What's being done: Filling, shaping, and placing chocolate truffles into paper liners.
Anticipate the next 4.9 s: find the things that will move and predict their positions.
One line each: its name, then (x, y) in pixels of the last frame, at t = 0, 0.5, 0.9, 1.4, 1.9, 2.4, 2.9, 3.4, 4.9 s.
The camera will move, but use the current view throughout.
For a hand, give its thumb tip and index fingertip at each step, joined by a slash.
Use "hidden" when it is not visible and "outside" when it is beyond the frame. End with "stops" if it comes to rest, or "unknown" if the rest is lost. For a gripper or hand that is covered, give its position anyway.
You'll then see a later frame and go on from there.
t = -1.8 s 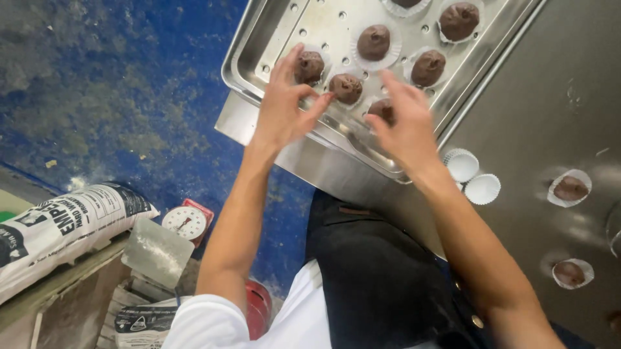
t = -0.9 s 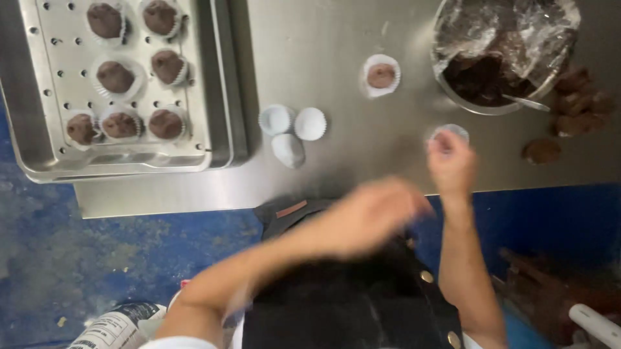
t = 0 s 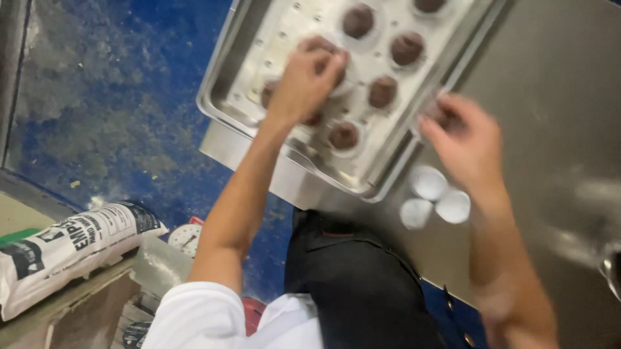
chocolate truffle in paper liner: (322, 53) (298, 36) (272, 43) (286, 34) (286, 34) (286, 34) (286, 34) (286, 34) hidden
chocolate truffle in paper liner: (441, 114) outside outside outside outside outside outside hidden hidden
lump of chocolate dough: hidden hidden hidden hidden hidden outside (598, 314) hidden (499, 221)
metal spoon: outside outside outside outside outside outside outside outside (567, 241)
left hand: (348, 61)/(342, 78) (295, 95)/(298, 92) (275, 95)/(271, 92) (308, 107)/(310, 83) (569, 294)/(594, 273) outside (606, 250)/outside (612, 242)/outside (504, 222)/(507, 215)
right hand: (424, 124)/(437, 99) (309, 23)/outside (275, 60)/(272, 31) (367, 129)/(378, 96) (565, 306)/(571, 300) outside (614, 308)/outside (600, 253)/outside (572, 254)/(567, 259)

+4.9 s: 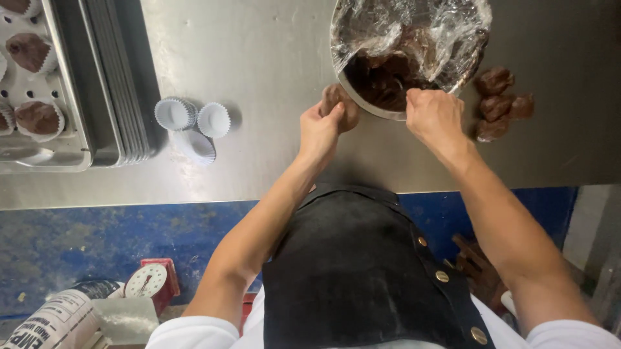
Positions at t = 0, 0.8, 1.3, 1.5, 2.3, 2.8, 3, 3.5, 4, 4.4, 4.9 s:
lump of chocolate dough: (340, 107) (369, 81) (344, 74) (346, 90) (360, 136) (362, 141) (356, 130) (345, 141) (340, 147) (337, 139) (338, 142)
metal spoon: (401, 87) (391, 95) (427, 100) (428, 104) (431, 114) (432, 120) stops
left hand: (342, 105)/(345, 96) (344, 70)/(368, 63) (328, 61)/(344, 48) (335, 80)/(345, 60) (364, 133)/(376, 112) (356, 148)/(375, 117) (324, 124)/(350, 103) (324, 121)/(349, 102) (302, 138)/(342, 97) (305, 137)/(345, 115) (302, 105)/(359, 104)
right hand: (413, 97)/(417, 104) (408, 122)/(406, 97) (430, 109)/(433, 96) (377, 109)/(379, 94) (383, 143)/(386, 126) (371, 151)/(371, 137) (372, 144)/(372, 134) (357, 152)/(359, 131) (352, 148)/(359, 126) (356, 145)/(355, 130) (358, 151)/(359, 134)

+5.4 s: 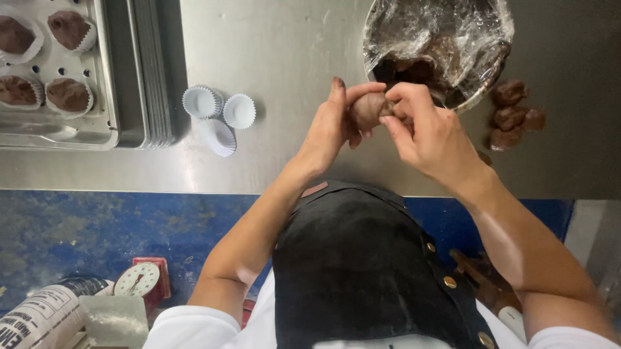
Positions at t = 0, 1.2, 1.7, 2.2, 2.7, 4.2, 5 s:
lump of chocolate dough: (370, 110) (317, 128) (301, 127) (280, 137) (379, 141) (413, 133) (413, 133)
flat chocolate dough disc: (484, 158) (484, 158) (484, 158) (484, 158) (484, 158) (356, 155) (345, 150)
flattened white paper liner: (219, 138) (218, 130) (267, 116) (271, 109) (252, 120) stops
white paper liner: hidden hidden hidden (273, 136) (366, 143) (410, 141) (410, 141)
left hand: (334, 80)/(384, 89) (239, 149)/(242, 141) (231, 127)/(244, 122) (250, 118)/(284, 115) (292, 121)/(312, 120) (333, 87)/(383, 80) (319, 63)/(361, 41)
right hand: (386, 118)/(391, 106) (307, 141)/(311, 115) (294, 139)/(294, 115) (278, 148)/(275, 120) (367, 149)/(380, 127) (369, 151)/(370, 133) (363, 145)/(370, 122)

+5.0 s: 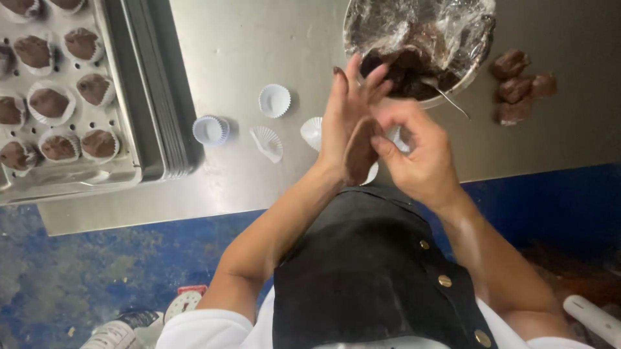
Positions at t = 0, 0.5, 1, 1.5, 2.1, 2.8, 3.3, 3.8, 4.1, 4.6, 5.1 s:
flat chocolate dough disc: (360, 150) (362, 136) (363, 122) (366, 110) (372, 95) (334, 72) (355, 97) (349, 70) (361, 79) (374, 84) (388, 95)
metal spoon: (446, 98) (453, 90) (426, 74) (423, 79) (419, 70) (407, 57) (409, 70) (422, 88) (452, 76) (474, 65) (474, 65)
left hand: (320, 74)/(357, 48) (372, 142)/(373, 138) (358, 111)/(364, 106) (362, 103)/(367, 94) (359, 85)/(373, 79) (314, 65)/(331, 58) (344, 90)/(354, 78) (326, 67)/(347, 58) (349, 74)/(355, 58) (382, 90)/(374, 61) (394, 100)/(397, 74)
right hand: (371, 140)/(375, 119) (464, 94)/(469, 80) (436, 84)/(434, 80) (433, 82)/(426, 78) (432, 83)/(426, 75) (416, 75)/(412, 65) (424, 81)/(416, 76) (431, 115)/(424, 96) (450, 88)/(451, 78) (396, 94)/(401, 83) (412, 97)/(418, 80)

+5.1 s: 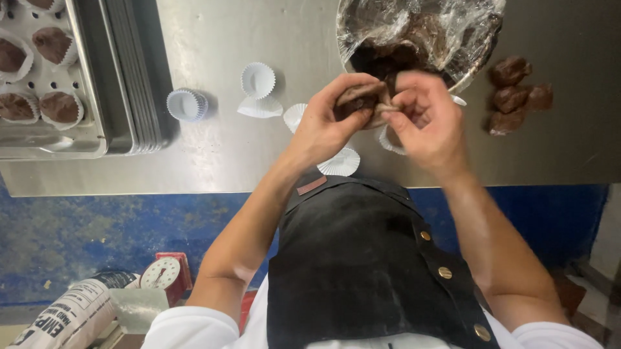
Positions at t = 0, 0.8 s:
left hand: (368, 110)/(374, 80) (355, 110)/(364, 76)
right hand: (387, 109)/(396, 92) (379, 113)/(383, 105)

